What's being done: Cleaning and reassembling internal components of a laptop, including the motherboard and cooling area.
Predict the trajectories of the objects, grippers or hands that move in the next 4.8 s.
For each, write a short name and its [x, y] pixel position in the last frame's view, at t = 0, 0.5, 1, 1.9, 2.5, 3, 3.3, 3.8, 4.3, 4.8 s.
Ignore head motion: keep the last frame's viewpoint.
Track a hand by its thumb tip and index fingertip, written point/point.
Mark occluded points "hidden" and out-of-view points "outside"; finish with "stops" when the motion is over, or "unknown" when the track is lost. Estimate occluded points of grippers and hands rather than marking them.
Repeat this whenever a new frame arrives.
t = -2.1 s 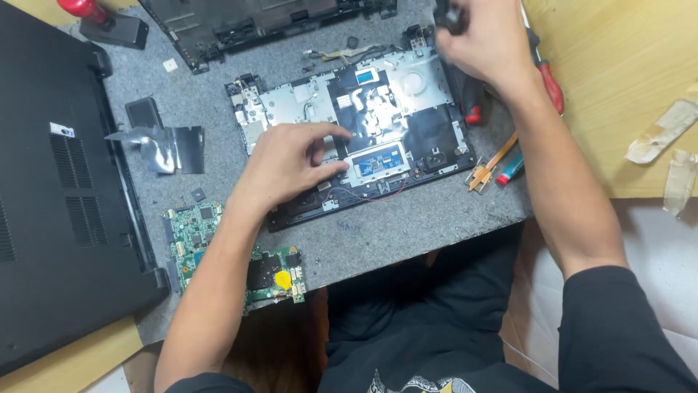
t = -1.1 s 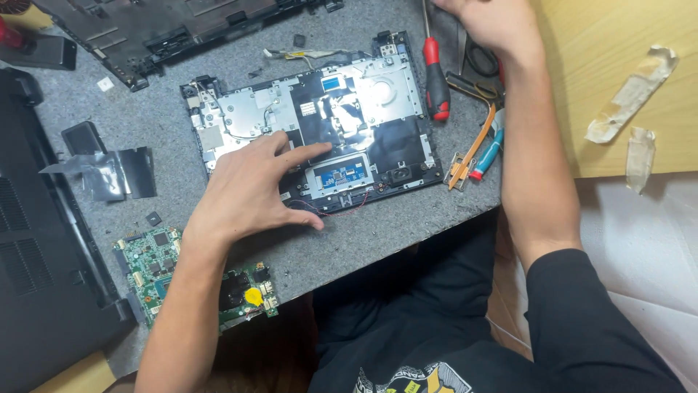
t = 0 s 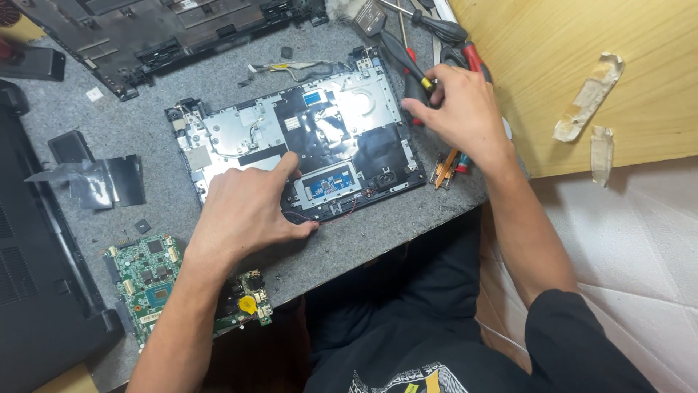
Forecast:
black-handled paintbrush with dusty bristles: [384, 35] [359, 12] outside stops
orange and white toothbrush: hidden hidden hidden [395, 73] [395, 81] [414, 133] [432, 159] [437, 185] [412, 206] [389, 186]
left hand: [316, 230]/[287, 170] [319, 226]/[302, 202] [317, 223]/[327, 185] [337, 223]/[343, 149] [339, 216]/[338, 147] [342, 215]/[340, 149] [340, 215]/[339, 148] [343, 215]/[339, 146] [341, 218]/[340, 152] [328, 193]/[328, 163]

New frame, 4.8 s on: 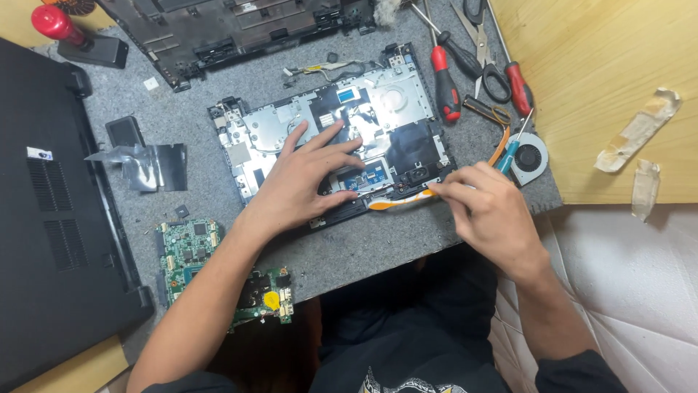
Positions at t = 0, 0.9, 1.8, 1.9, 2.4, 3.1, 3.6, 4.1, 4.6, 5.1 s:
orange and white toothbrush: [420, 196] [410, 190] [355, 209] [327, 222] [290, 197] [274, 127] [319, 88] [341, 76] [377, 78] [373, 77]
left hand: [359, 198]/[362, 168] [351, 184]/[344, 193] [311, 145]/[320, 141] [299, 132]/[306, 126] [213, 102]/[217, 127] [160, 98]/[178, 82] [203, 105]/[220, 100] [290, 148]/[286, 127] [287, 142]/[283, 134] [261, 123]/[255, 102]
right hand: [451, 189]/[438, 192] [434, 182]/[428, 186] [374, 200]/[366, 200] [347, 215]/[338, 210] [308, 186]/[310, 186] [291, 121]/[289, 118] [340, 82]/[337, 81] [366, 82]/[356, 74] [398, 74]/[390, 73] [395, 75]/[387, 75]

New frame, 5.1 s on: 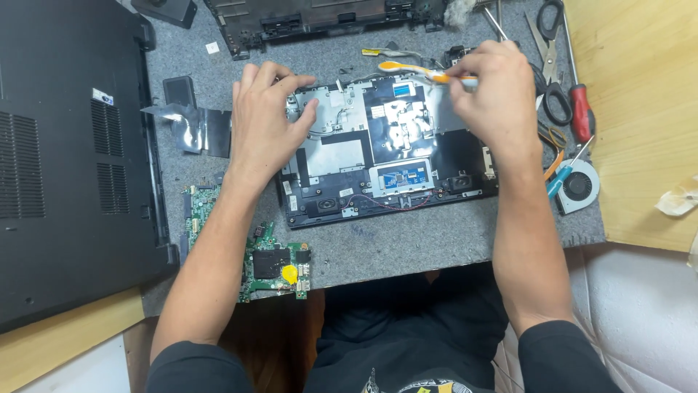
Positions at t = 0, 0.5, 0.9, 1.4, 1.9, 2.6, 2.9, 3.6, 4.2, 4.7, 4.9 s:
orange and white toothbrush: [433, 75] [409, 82] [394, 78] [341, 80] [350, 83] [393, 76] [428, 68] [391, 78] [474, 75] [501, 96] [501, 114]
left hand: [316, 101]/[313, 80] [336, 112]/[336, 71] [254, 83]/[275, 64] [256, 91]/[279, 70] [258, 88]/[270, 75] [272, 86]/[279, 73] [271, 87]/[279, 72] [272, 86]/[280, 71] [275, 82]/[280, 72] [274, 80]/[280, 68] [300, 88]/[291, 55]
right hand: [456, 77]/[447, 75] [429, 84]/[421, 79] [413, 83]/[409, 76] [358, 71]/[349, 72] [373, 77]/[358, 77] [422, 70]/[400, 70] [461, 61]/[436, 61] [415, 74]/[400, 71] [514, 68]/[484, 71] [524, 114]/[510, 98] [511, 134]/[507, 124]

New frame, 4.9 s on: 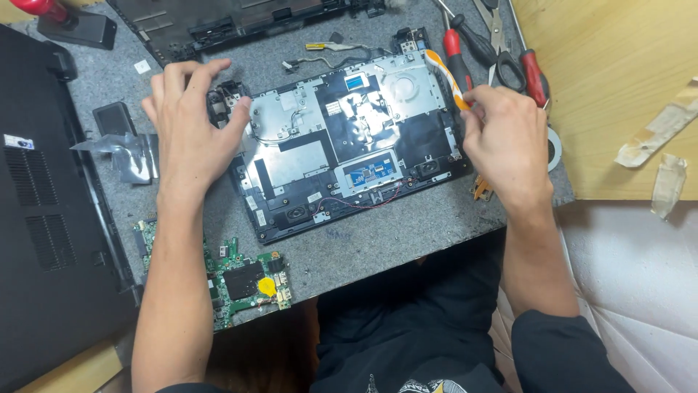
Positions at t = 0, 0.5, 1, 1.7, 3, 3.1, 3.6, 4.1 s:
orange and white toothbrush: [457, 94] [456, 99] [454, 93] [470, 140] [431, 137] [455, 115] [443, 121] [435, 116]
left hand: [245, 99]/[228, 65] [310, 171]/[291, 86] stops
right hand: [470, 113]/[465, 103] [464, 121]/[466, 119] [460, 114]/[466, 108] [475, 162]/[475, 144] [443, 159]/[437, 140] [469, 133]/[464, 119] [459, 136]/[452, 123] [449, 135]/[445, 119]

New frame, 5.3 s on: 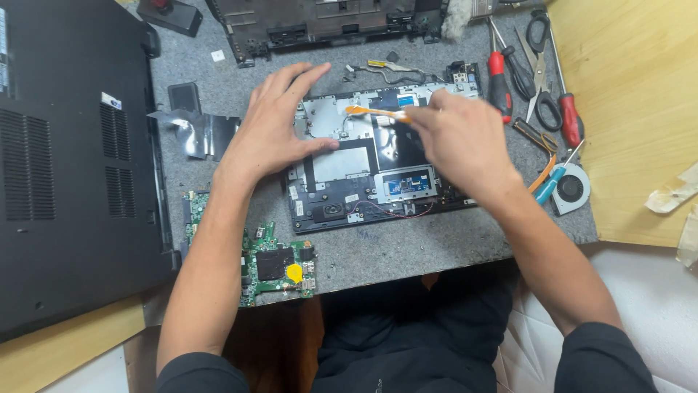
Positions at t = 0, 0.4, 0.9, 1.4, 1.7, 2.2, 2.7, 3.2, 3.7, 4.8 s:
orange and white toothbrush: [394, 115] [358, 92] [413, 76] [430, 76] [429, 76] [423, 79] [445, 70] [415, 82] [404, 86] [484, 17]
left hand: [337, 149]/[326, 68] [301, 121]/[298, 74] [300, 111]/[294, 82] [299, 110]/[297, 80] [301, 110]/[298, 80] [301, 110]/[300, 81] [302, 109]/[299, 79] [301, 110]/[299, 80] [302, 112]/[298, 82] [307, 123]/[302, 69]
right hand: [407, 123]/[405, 114] [381, 90]/[368, 84] [434, 79]/[432, 78] [446, 85]/[440, 84] [441, 85]/[437, 85] [433, 85]/[427, 88] [451, 75]/[449, 76] [424, 88]/[424, 89] [416, 90]/[413, 89] [494, 25]/[492, 11]

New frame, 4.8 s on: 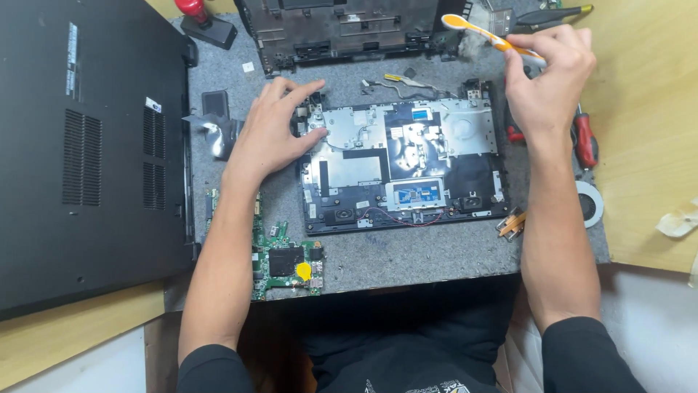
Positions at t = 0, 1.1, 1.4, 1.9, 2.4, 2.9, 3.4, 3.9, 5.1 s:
orange and white toothbrush: [495, 40] [541, 44] [568, 52] [534, 72] stops
two black-handled scissors bunched together: [574, 81] [574, 81] [574, 81] [562, 69] [606, 110] [548, 154] [539, 163] [549, 160] [537, 166]
small teal screwdriver with red cap: [567, 195] [567, 195] [567, 195] [567, 195] [567, 195] hidden hidden hidden [580, 205]
left hand: [325, 132]/[323, 82] [333, 116]/[334, 97] [326, 118]/[330, 97] stops
right hand: [509, 46]/[507, 34] [522, 60]/[512, 56] [573, 73]/[560, 63] [549, 88]/[561, 82] [542, 95]/[547, 88] [495, 143]/[516, 138] [486, 155]/[504, 151] [496, 150]/[513, 147] [482, 155]/[499, 155]

